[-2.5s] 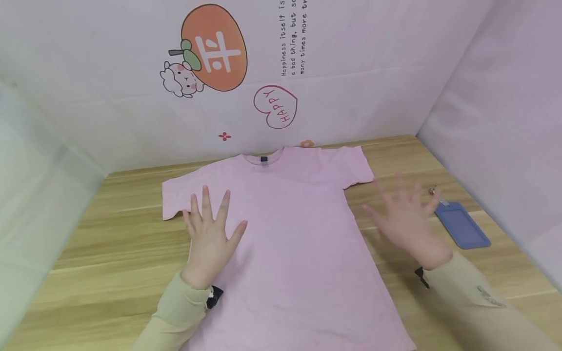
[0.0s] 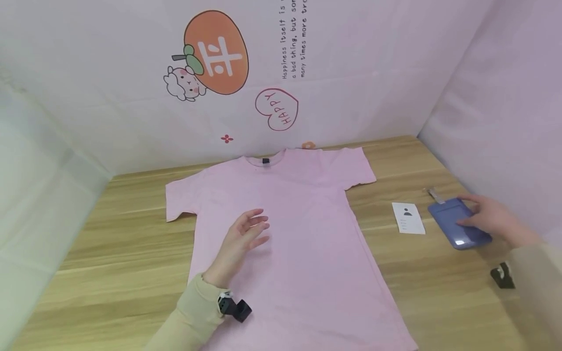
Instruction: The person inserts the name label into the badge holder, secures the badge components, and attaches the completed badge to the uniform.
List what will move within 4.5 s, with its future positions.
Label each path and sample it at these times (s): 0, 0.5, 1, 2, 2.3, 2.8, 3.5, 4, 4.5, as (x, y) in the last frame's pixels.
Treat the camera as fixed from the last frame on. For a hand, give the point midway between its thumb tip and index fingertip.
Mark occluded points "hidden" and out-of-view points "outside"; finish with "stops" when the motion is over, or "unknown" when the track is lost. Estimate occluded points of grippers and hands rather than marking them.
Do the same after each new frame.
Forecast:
blue badge holder: (459, 223) (444, 217) (422, 208) (344, 207) (328, 210) (312, 211) (305, 215) (301, 217) (301, 224)
metal badge clip with clear strap: (435, 195) (421, 186) (406, 176) (332, 172) (317, 175) (305, 177) (302, 180) (301, 182) (305, 187)
left hand: (268, 219) (271, 219) (275, 215) (282, 212) (284, 212) (292, 214) (296, 216) (292, 219) (292, 224)

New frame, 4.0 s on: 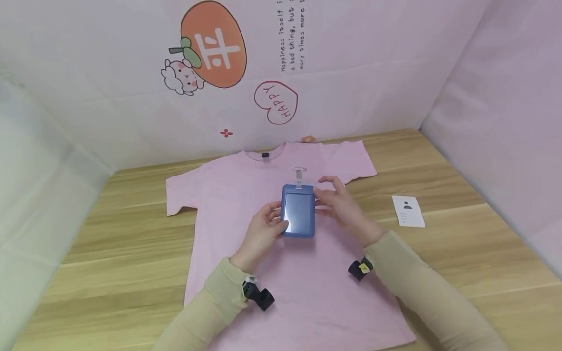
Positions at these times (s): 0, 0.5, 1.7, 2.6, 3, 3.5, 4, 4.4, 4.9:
blue badge holder: (298, 211) (299, 217) (305, 237) (291, 230) (291, 238) (292, 239) (290, 245) (291, 249) (294, 257)
metal badge clip with clear strap: (299, 176) (304, 181) (318, 205) (314, 206) (310, 217) (310, 217) (311, 213) (309, 211) (308, 216)
left hand: (291, 213) (292, 218) (296, 233) (299, 220) (304, 222) (306, 224) (306, 223) (309, 222) (316, 225)
right hand: (322, 186) (335, 172) (325, 203) (324, 204) (320, 215) (315, 218) (312, 209) (311, 208) (308, 208)

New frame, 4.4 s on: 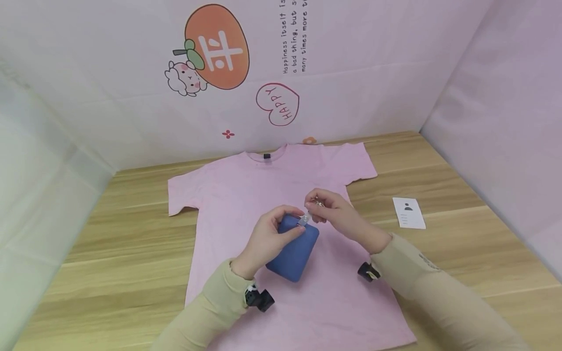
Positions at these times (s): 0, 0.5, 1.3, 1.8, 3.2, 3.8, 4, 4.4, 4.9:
blue badge holder: (292, 249) (295, 257) (304, 261) (308, 265) (318, 261) (309, 257) (305, 256) (302, 255) (301, 254)
metal badge clip with clear strap: (310, 212) (310, 216) (311, 218) (311, 221) (319, 214) (324, 211) (323, 210) (318, 209) (316, 207)
left hand: (310, 222) (317, 226) (321, 232) (321, 235) (320, 229) (317, 226) (315, 225) (310, 225) (307, 226)
right hand: (312, 208) (309, 209) (310, 212) (310, 216) (322, 207) (328, 203) (327, 202) (323, 202) (317, 200)

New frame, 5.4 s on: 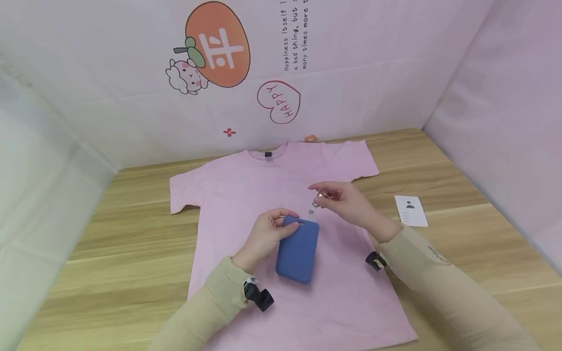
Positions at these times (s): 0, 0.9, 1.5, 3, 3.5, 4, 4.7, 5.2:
blue badge holder: (298, 250) (280, 247) (278, 248) (280, 249) (281, 248) (282, 247) (284, 240) (283, 241)
left hand: (304, 222) (285, 220) (283, 221) (285, 222) (285, 222) (286, 220) (286, 214) (286, 215)
right hand: (318, 195) (327, 201) (326, 205) (324, 203) (326, 191) (326, 192) (312, 206) (300, 216)

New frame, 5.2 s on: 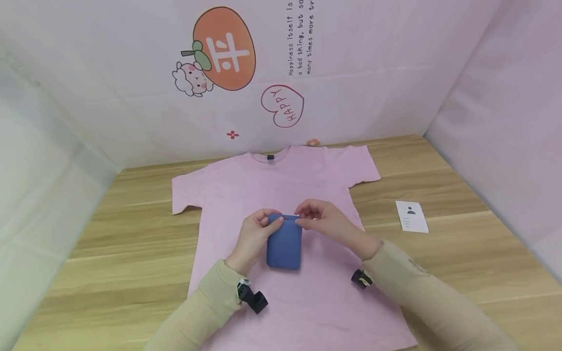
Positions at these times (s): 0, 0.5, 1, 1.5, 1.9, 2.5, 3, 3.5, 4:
left hand: (288, 218) (290, 221) (288, 227) (287, 228) (287, 229) stops

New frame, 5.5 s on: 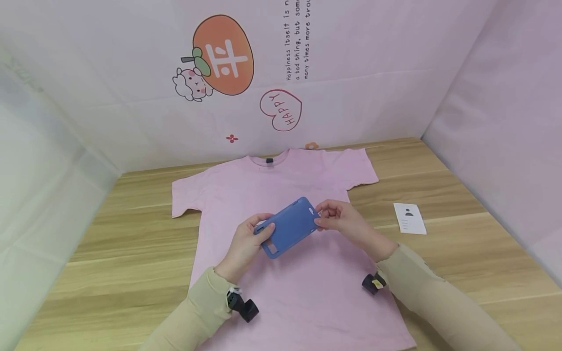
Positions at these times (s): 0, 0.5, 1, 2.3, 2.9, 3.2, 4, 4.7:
right hand: (321, 219) (324, 218) (325, 218) (330, 215) (332, 214) (333, 213) (337, 212) (339, 211)

